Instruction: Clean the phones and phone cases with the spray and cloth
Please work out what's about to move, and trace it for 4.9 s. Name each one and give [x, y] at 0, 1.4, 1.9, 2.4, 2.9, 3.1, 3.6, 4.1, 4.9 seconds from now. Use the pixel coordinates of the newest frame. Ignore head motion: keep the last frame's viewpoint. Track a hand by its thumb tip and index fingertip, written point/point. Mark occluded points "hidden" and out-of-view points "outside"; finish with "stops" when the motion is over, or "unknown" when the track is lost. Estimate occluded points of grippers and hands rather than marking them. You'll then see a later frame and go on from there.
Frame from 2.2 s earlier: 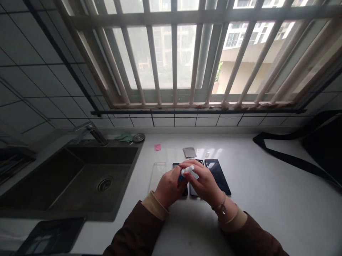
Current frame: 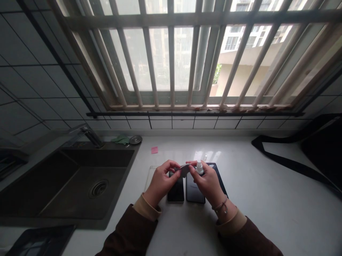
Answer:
small white spray bottle: [199, 169] [196, 176] [194, 169] [191, 174] [193, 173] [191, 175] [194, 168] [193, 152] [185, 150]
gray cleaning cloth: [184, 171] [171, 163] [171, 166] [178, 166] [180, 167] [178, 166] [176, 168] stops
left hand: [181, 172]/[180, 169] [172, 160]/[173, 159] [170, 159]/[173, 161] [171, 159]/[183, 160] [169, 158]/[183, 159] [168, 158]/[183, 159] [179, 165]/[180, 163] [177, 165]/[179, 162] [170, 162]/[175, 162]
right hand: [190, 167]/[189, 166] [190, 169]/[190, 155] [187, 170]/[189, 156] [184, 174]/[181, 161] [186, 171]/[185, 161] [184, 174]/[181, 163] [188, 169]/[193, 154] [187, 153]/[189, 153] [181, 150]/[186, 143]

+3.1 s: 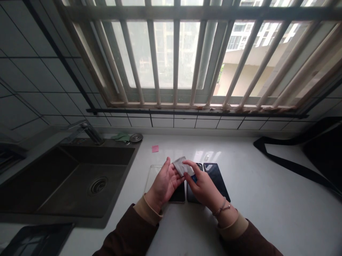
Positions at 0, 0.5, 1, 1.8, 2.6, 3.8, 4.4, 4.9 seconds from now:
small white spray bottle: [193, 175] [196, 169] [195, 152] [186, 149] stops
gray cleaning cloth: [181, 166] [179, 167] [177, 167] [177, 168] [183, 167] [188, 164] [196, 157] [181, 167]
clear phone case: [153, 176] [153, 176] [153, 176] [153, 176] [153, 176] [173, 173] [181, 182] [184, 185]
left hand: [170, 157]/[185, 159] [181, 165]/[182, 162] [179, 164]/[181, 162] [171, 161]/[177, 162] [173, 160]/[179, 162] [169, 158]/[174, 159] [172, 159]/[187, 164] [177, 163]/[192, 165]
right hand: [186, 174]/[183, 163] [190, 169]/[195, 154] [189, 153]/[191, 152] [183, 150]/[188, 142] [190, 161]/[184, 164] [195, 161]/[189, 162] [197, 161]/[193, 159] [186, 171]/[178, 163]

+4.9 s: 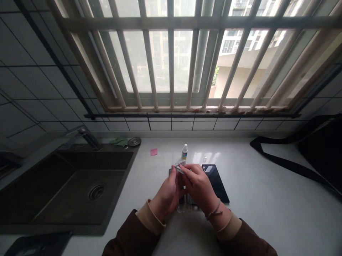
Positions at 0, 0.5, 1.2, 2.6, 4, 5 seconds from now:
gray cleaning cloth: [180, 169] [175, 174] [173, 183] [170, 190] [169, 194] [175, 180]
clear phone case: [182, 187] [180, 186] [170, 177] [170, 179] [170, 181] [168, 178]
left hand: [175, 166]/[190, 167] [172, 165]/[187, 165] [159, 161]/[175, 163] [161, 162]/[176, 164] [164, 162]/[179, 168] [160, 160]/[173, 166]
right hand: [184, 173]/[176, 165] [179, 178]/[171, 174] [177, 184]/[171, 186] [176, 192]/[167, 193] [174, 195]/[163, 195] [178, 186]/[172, 187]

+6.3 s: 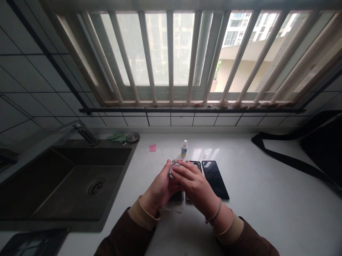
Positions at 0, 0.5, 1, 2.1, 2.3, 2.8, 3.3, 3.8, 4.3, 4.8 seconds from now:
gray cleaning cloth: [173, 169] [176, 168] [174, 172] [187, 162] [174, 170] [179, 179] [172, 186] [172, 188] [185, 166] [189, 163]
clear phone case: [175, 187] [177, 185] [174, 180] [174, 181] [174, 182] [172, 178] [167, 174] [168, 176] [177, 199] [171, 183]
left hand: [172, 161]/[184, 162] [171, 159]/[180, 157] [164, 157]/[173, 153] [165, 157]/[176, 156] [167, 158]/[178, 157] [162, 156]/[173, 156] [154, 156]/[168, 156] [158, 156]/[170, 158] [180, 166]/[195, 181] [169, 158]/[182, 164]
right hand: [179, 178]/[170, 173] [184, 173]/[177, 170] [182, 177]/[174, 177] [192, 167]/[186, 160] [184, 175]/[174, 169] [184, 176]/[178, 176] [178, 185]/[172, 187] [177, 182]/[173, 185] [195, 163]/[188, 162] [192, 166]/[187, 162]

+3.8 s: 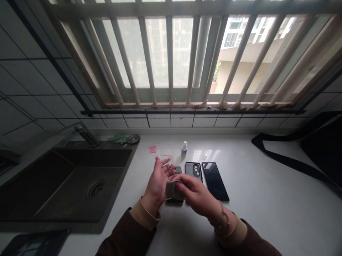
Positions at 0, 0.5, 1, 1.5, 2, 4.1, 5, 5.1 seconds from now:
gray cleaning cloth: [172, 189] [185, 167] [188, 164] [179, 170] [174, 176] [182, 170] [173, 178] [173, 179]
clear phone case: [168, 177] [176, 200] [171, 184] [170, 177] [162, 172] [180, 194] [160, 173] [159, 172]
left hand: [158, 157]/[169, 160] [180, 167]/[194, 182] [168, 159]/[182, 165] [161, 160]/[171, 160] [155, 159]/[166, 158] [183, 172]/[184, 178] [151, 159]/[157, 156] [149, 159]/[155, 156]
right hand: [177, 183]/[172, 186] [195, 165]/[187, 163] [192, 167]/[186, 164] [185, 174]/[178, 170] [182, 178]/[177, 177] [189, 173]/[182, 167] [180, 183]/[172, 179] [180, 184]/[172, 179]

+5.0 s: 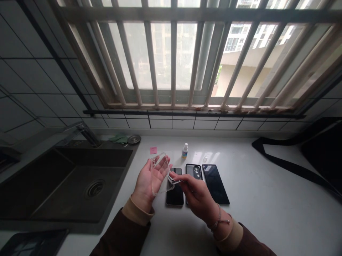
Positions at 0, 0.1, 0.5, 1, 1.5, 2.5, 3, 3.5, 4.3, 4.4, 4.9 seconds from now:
gray cleaning cloth: [174, 179] [174, 181] [173, 183] [195, 163] [175, 174] [189, 167] [172, 180] [175, 194] [175, 174] [173, 177] [164, 189]
clear phone case: [161, 174] [160, 173] [155, 172] [169, 182] [175, 190] [167, 181] [173, 186] [158, 175] [177, 195] [177, 195] [164, 180]
left hand: [152, 160]/[158, 157] [150, 160]/[156, 157] [144, 161]/[149, 158] [162, 158]/[174, 159] [172, 163]/[187, 165] [160, 157]/[172, 158] [164, 160]/[178, 162] [147, 157]/[161, 156] [174, 165]/[189, 167] [174, 166]/[188, 166] [153, 162]/[167, 161]
right hand: [181, 185]/[173, 181] [181, 185]/[173, 180] [181, 186]/[174, 185] [197, 162]/[194, 159] [185, 181]/[172, 169] [195, 168]/[188, 162] [180, 185]/[168, 178] [179, 190]/[170, 189] [185, 180]/[172, 169] [182, 182]/[170, 172] [173, 203]/[157, 199]

